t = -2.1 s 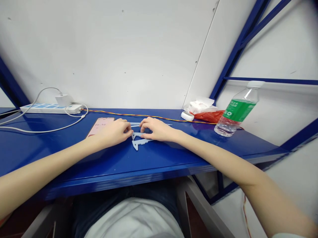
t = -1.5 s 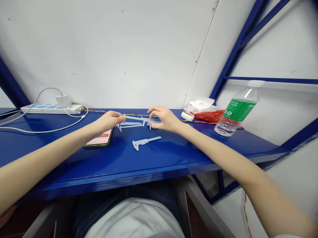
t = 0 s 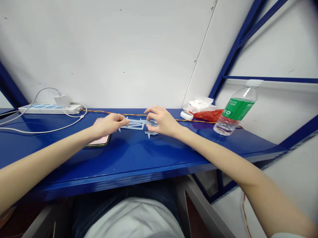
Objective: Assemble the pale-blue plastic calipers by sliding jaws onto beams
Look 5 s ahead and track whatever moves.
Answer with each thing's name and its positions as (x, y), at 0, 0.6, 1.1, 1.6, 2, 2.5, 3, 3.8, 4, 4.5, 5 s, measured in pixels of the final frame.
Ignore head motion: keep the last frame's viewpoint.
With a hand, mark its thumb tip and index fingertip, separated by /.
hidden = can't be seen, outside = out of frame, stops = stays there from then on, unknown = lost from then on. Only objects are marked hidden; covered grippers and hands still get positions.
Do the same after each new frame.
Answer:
pale-blue caliper beam: (131, 123) (131, 123) (131, 123) (130, 123) (130, 124) (131, 123) (136, 126) (137, 123) (138, 125) (137, 128) (131, 119)
pale-blue caliper sliding jaw: hidden (151, 125) (151, 124) (150, 123) (149, 123) (147, 122) (140, 127) (141, 124) (141, 126) (139, 129) (144, 120)
pale-blue caliper sliding jaw: (148, 123) (151, 133) (149, 130) stops
pale-blue caliper beam: (136, 121) (132, 132) (131, 131) (132, 127) stops
left hand: (131, 121)/(125, 128) (125, 129)/(123, 125) (123, 128)/(120, 128) (121, 126)/(119, 128) (122, 125)/(119, 126) (123, 124)/(119, 125) (131, 128)/(126, 129) (130, 130)/(127, 125) (133, 132)/(130, 128) (130, 131)/(127, 132) (120, 120)/(120, 119)
right hand: (147, 126)/(148, 125) (152, 131)/(151, 127) (151, 133)/(149, 129) (152, 126)/(153, 124) (152, 125)/(151, 124) (149, 125)/(148, 123) (142, 130)/(142, 127) (144, 126)/(145, 125) (142, 130)/(143, 127) (139, 132)/(140, 130) (147, 124)/(148, 123)

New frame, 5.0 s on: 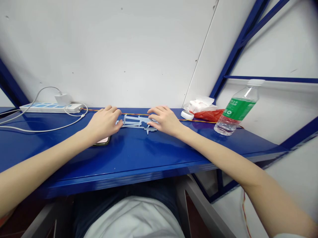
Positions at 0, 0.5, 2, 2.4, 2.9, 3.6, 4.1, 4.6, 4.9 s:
pale-blue caliper beam: (132, 118) (141, 128) (147, 137) stops
pale-blue caliper sliding jaw: (145, 120) (140, 127) (142, 138) stops
pale-blue caliper beam: hidden hidden (133, 120) (135, 123) (137, 123) (140, 125) (138, 126) (141, 126) (145, 131)
pale-blue caliper sliding jaw: (151, 129) hidden (149, 120) (144, 124) (142, 124) (142, 125) (141, 126) (142, 126) (141, 131)
left hand: (121, 119)/(120, 118) (129, 128)/(129, 128) (124, 121)/(122, 121) (130, 123)/(126, 123) (133, 125)/(131, 122) (134, 128)/(132, 127) (124, 126)/(127, 128) (131, 130)/(131, 130) (128, 129)/(127, 128)
right hand: (147, 123)/(148, 122) (144, 131)/(147, 130) (152, 122)/(152, 121) (147, 125)/(147, 123) (145, 126)/(145, 124) (143, 128)/(144, 126) (142, 128)/(142, 127) (145, 127)/(146, 126) (142, 134)/(147, 132)

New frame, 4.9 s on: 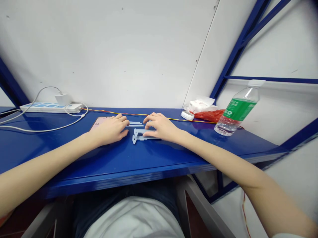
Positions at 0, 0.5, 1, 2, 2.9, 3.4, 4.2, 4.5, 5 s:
pale-blue caliper beam: (135, 126) (134, 129) (133, 130) (132, 119) (133, 123) (133, 122) (134, 122) (141, 124) (138, 128)
pale-blue caliper sliding jaw: hidden (153, 122) (157, 121) (147, 119) (143, 123) (144, 122) (144, 122) (143, 124) (140, 129)
left hand: (128, 129)/(127, 128) (125, 129)/(123, 129) (124, 129)/(120, 131) (122, 120)/(119, 121) (130, 125)/(127, 123) (128, 129)/(126, 120) (129, 129)/(124, 121) (134, 133)/(130, 128) (131, 130)/(130, 132)
right hand: (143, 134)/(147, 132) (152, 123)/(152, 122) (162, 122)/(161, 124) (155, 117)/(154, 120) (145, 126)/(146, 125) (147, 124)/(148, 124) (147, 124)/(149, 123) (145, 127)/(147, 125) (141, 130)/(143, 127)

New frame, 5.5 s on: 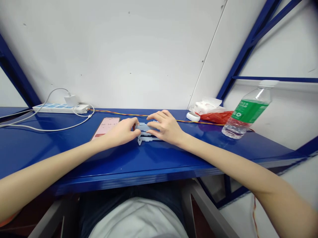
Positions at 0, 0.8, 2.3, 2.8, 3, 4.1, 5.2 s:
pale-blue caliper sliding jaw: (145, 128) (141, 122) (144, 130) stops
pale-blue caliper beam: hidden hidden (133, 119) (136, 119) (135, 118) (144, 122) (140, 118)
pale-blue caliper sliding jaw: hidden hidden (153, 121) (151, 120) (151, 119) (146, 123) (148, 120)
left hand: (137, 130)/(136, 130) (133, 129)/(136, 130) (125, 120)/(124, 121) (128, 120)/(126, 119) (127, 119)/(125, 119) (137, 129)/(134, 125) (130, 123)/(130, 125)
right hand: (146, 130)/(149, 128) (147, 128)/(150, 126) (157, 122)/(156, 122) (156, 120)/(155, 119) (157, 120)/(156, 119) (150, 125)/(151, 123) (151, 122)/(152, 122)

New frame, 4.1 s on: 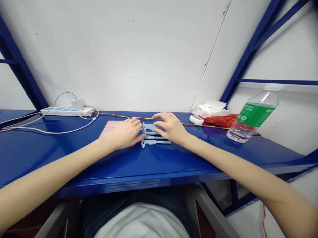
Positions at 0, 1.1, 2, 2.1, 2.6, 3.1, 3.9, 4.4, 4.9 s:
pale-blue caliper beam: (149, 126) (145, 122) (152, 132) stops
pale-blue caliper beam: hidden hidden (139, 130) (139, 130) (139, 131) (140, 125) (145, 127) (144, 122) (147, 127)
pale-blue caliper sliding jaw: hidden hidden hidden hidden (165, 126) (158, 126) (150, 127) (153, 122) (150, 127)
left hand: (141, 132)/(139, 129) (135, 127)/(135, 129) (129, 129)/(128, 132) (129, 130)/(128, 132) (129, 132)/(129, 132) (131, 126)/(130, 126) (140, 127)/(136, 127) (138, 124)/(136, 119) (141, 131)/(139, 129)
right hand: (154, 128)/(155, 127) (155, 126)/(156, 126) (153, 132)/(153, 133) (153, 132)/(153, 133) (169, 126)/(171, 128) (163, 127)/(163, 127) (155, 128)/(155, 125) (156, 125)/(156, 124) (152, 129)/(154, 128)

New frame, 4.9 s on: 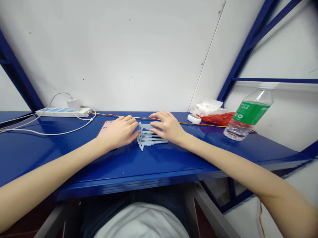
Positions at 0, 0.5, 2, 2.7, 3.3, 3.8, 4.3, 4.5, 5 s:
pale-blue caliper beam: (151, 132) (151, 132) (151, 132) (151, 132) (151, 132) (151, 132) (151, 126) (145, 124) (140, 122)
pale-blue caliper sliding jaw: (148, 132) (148, 132) (148, 132) (148, 132) (148, 132) (148, 132) (149, 126) (148, 125) (158, 125)
pale-blue caliper beam: (145, 126) (143, 130) (153, 132) (149, 126) (145, 126) (140, 129) stops
pale-blue caliper sliding jaw: (148, 126) (145, 130) (149, 132) (151, 126) (151, 127) (160, 128) hidden hidden hidden
left hand: (139, 131)/(136, 129) (132, 130)/(135, 131) (131, 130)/(129, 132) (140, 125)/(135, 132) (142, 126)/(134, 132) (131, 124)/(126, 128) (140, 125)/(134, 132) (141, 123)/(134, 130) (132, 121)/(126, 127)
right hand: (150, 128)/(151, 128) (148, 131)/(147, 131) (151, 139)/(151, 136) (150, 128)/(152, 126) (151, 128)/(151, 127) (156, 130)/(155, 128) (152, 129)/(153, 128) (152, 127)/(152, 126) (162, 126)/(161, 126)

